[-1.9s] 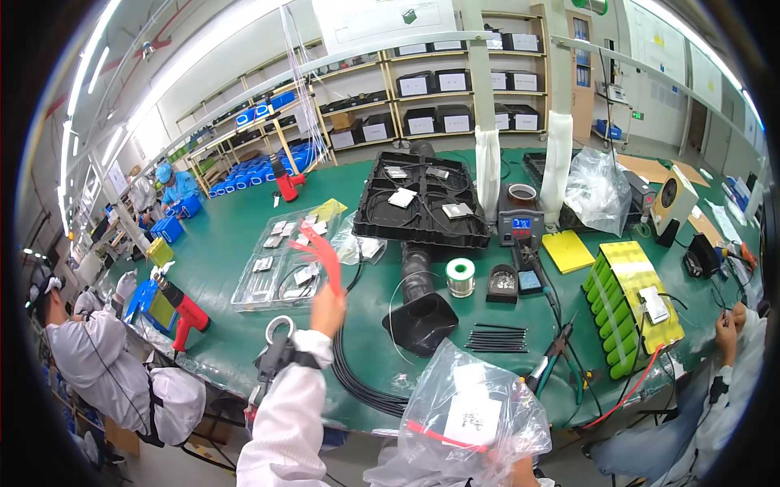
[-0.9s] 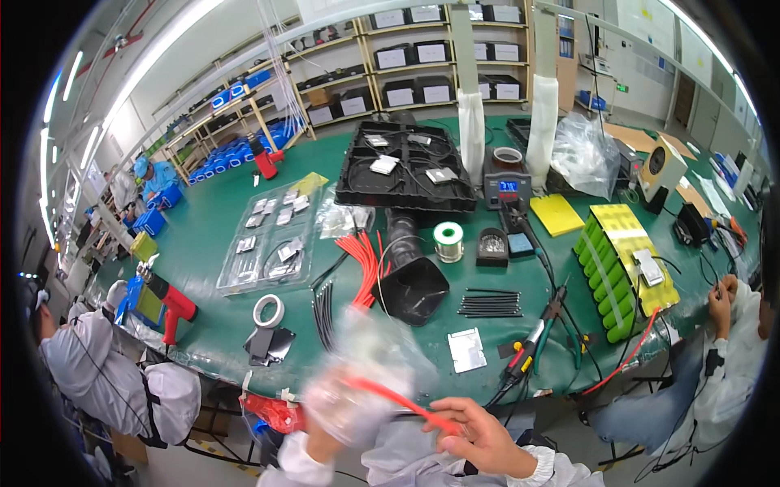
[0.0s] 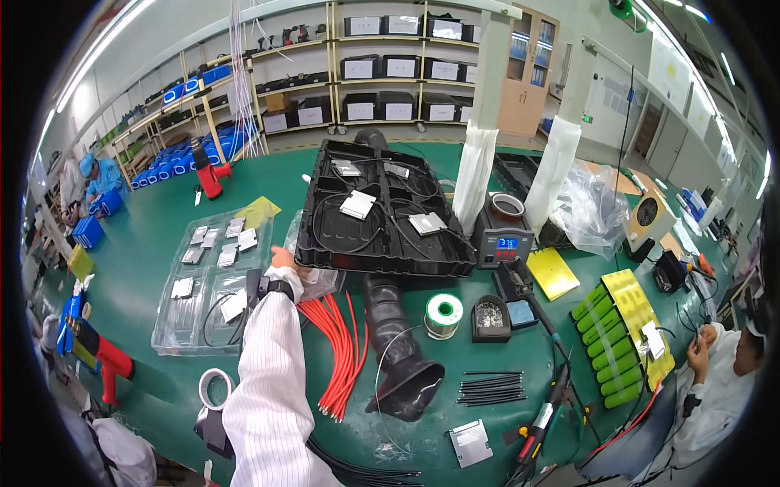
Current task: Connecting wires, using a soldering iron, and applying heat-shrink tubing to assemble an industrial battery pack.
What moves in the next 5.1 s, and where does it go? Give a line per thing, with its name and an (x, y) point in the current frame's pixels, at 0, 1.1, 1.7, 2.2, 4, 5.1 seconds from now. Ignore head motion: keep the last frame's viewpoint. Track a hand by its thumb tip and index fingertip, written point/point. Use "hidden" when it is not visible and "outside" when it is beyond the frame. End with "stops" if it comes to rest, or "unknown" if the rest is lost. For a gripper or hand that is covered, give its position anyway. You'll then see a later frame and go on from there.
clear plastic bag with red wire: (307, 256) (124, 220) outside outside outside outside
small crumpled clear plastic bag: (321, 281) (121, 297) outside outside outside outside
small cardboard box: hidden hidden hidden (610, 448) outside outside
left hand: (296, 264)/(281, 255) (169, 243)/(176, 237) outside outside outside outside
right hand: outside outside/(389, 458) outside outside outside outside

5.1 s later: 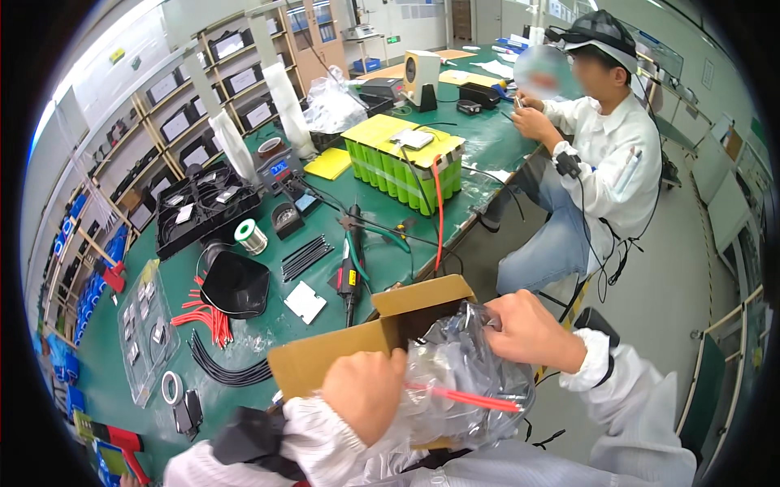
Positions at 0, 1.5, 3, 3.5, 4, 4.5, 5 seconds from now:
small cardboard box: (396, 347) (420, 352) (488, 322) hidden hidden hidden hidden
bundle of long black wires: (222, 371) (222, 371) (222, 371) (222, 371) (222, 371) (250, 383) (218, 358)
left hand: (393, 380)/(400, 356) (443, 426)/(397, 373) (501, 355)/(483, 331) (424, 405)/(435, 391) (253, 368)/(233, 333) (262, 388)/(263, 374) (216, 367)/(207, 354)
right hand: (495, 330)/(504, 327) (464, 341)/(457, 311) (513, 329)/(508, 327) (478, 338)/(477, 334) (404, 314)/(393, 306) (367, 341)/(357, 336) (392, 332)/(384, 328)

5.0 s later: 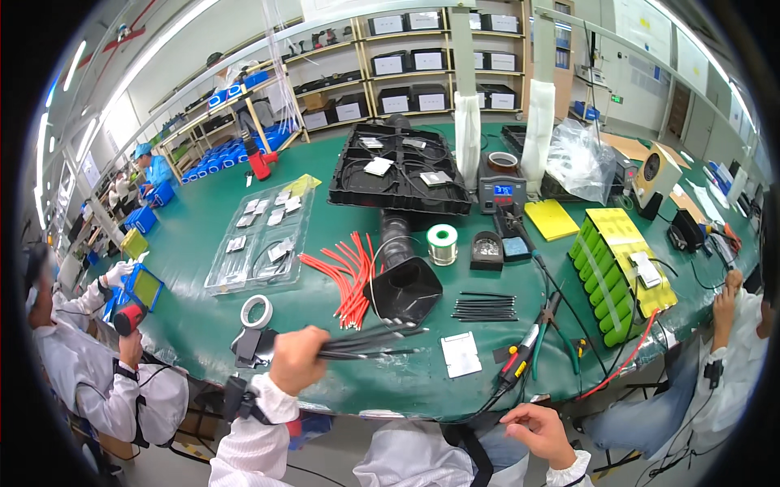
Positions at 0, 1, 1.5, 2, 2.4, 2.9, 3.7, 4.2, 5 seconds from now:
bundle of long black wires: (327, 348) (356, 386) (364, 380) (364, 379) (358, 380) (372, 381) stops
green-handled pliers: (548, 324) (548, 324) (548, 324) (548, 324) (548, 324) (570, 345) (541, 374) (505, 415) (483, 449)
left hand: (318, 352)/(319, 339) (391, 401)/(380, 387) (416, 388)/(412, 368) (439, 382)/(442, 370) (415, 369)/(418, 361) (414, 367)/(417, 362) (446, 417)/(450, 402) (467, 449)/(471, 448) (466, 465)/(469, 479)
right hand: (507, 430)/(503, 421) (527, 372)/(529, 354) (544, 358)/(573, 325) (537, 376)/(571, 340) (520, 386)/(560, 340) (552, 378)/(572, 340) (527, 425)/(519, 385) (505, 444)/(506, 455) (487, 473)/(481, 476)

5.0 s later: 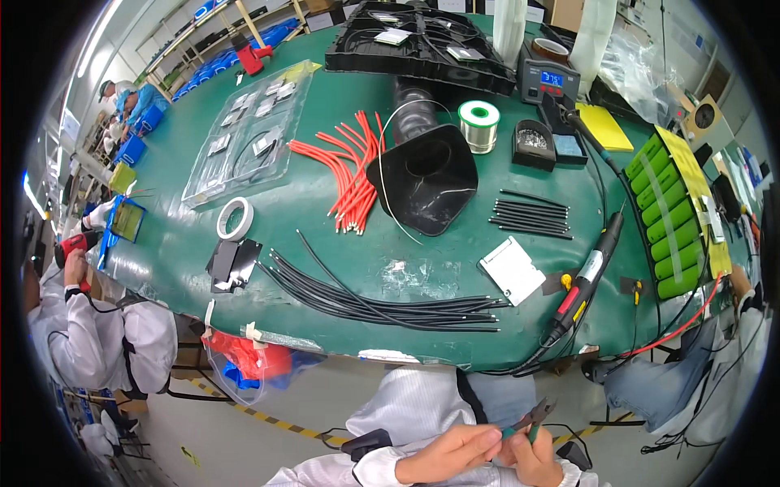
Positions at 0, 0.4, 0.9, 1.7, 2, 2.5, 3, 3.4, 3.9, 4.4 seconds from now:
green-handled pliers: (528, 422) (548, 427) (600, 403) (540, 385) (538, 386) (539, 387) (536, 386) stops
single long black wire: (378, 310) (378, 310) (388, 310) (398, 328) (395, 331) stops
left hand: (497, 433)/(495, 448) (513, 427)/(488, 461) (478, 330)/(482, 314) (476, 380)/(491, 362) (476, 387)/(488, 369) (477, 389)/(485, 373) (478, 391)/(481, 376) stops
right hand: (514, 439)/(506, 438) (520, 457)/(502, 406) (575, 429)/(576, 392) (551, 399)/(556, 353) (549, 398)/(555, 359) (554, 394)/(559, 360) (554, 390)/(561, 365) (549, 390)/(556, 361) (550, 387)/(555, 360) (551, 385)/(562, 368)

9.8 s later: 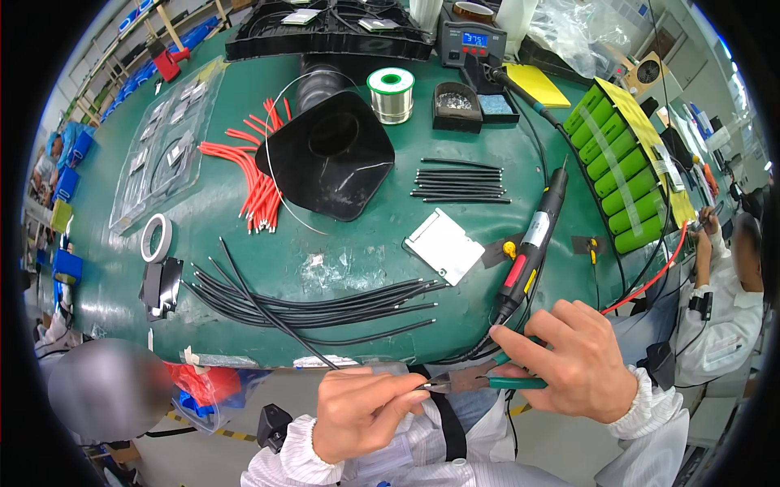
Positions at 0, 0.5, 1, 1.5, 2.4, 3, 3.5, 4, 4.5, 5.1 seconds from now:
green-handled pliers: (487, 376) (487, 376) (488, 378) (488, 373) (500, 375) (549, 221) (531, 208) stops
single long black wire: (313, 351) (314, 351) (314, 348) (315, 349) (303, 348) (282, 340) (229, 323) (261, 329) (236, 266) (254, 322)
small silver circuit board: (136, 161) (136, 161) (136, 161) (136, 161) (136, 161) (136, 161) (136, 161) (136, 161) (145, 167) (158, 192)
left hand: (424, 397)/(423, 383) (421, 394)/(422, 379) (422, 392)/(422, 385) (425, 392)/(424, 378) (405, 394)/(413, 378) (367, 389)/(371, 376) (319, 350)/(317, 329) (131, 174)/(121, 171) (154, 169)/(135, 174) (166, 228)/(130, 163)
right hand: (508, 373)/(506, 337) (504, 374)/(501, 332) (508, 374)/(506, 335) (530, 361)/(523, 345) (526, 367)/(521, 336) (553, 251)/(565, 200) (346, 353)/(318, 296) (366, 332)/(345, 299) (389, 349)/(382, 311) (350, 337)/(333, 311)

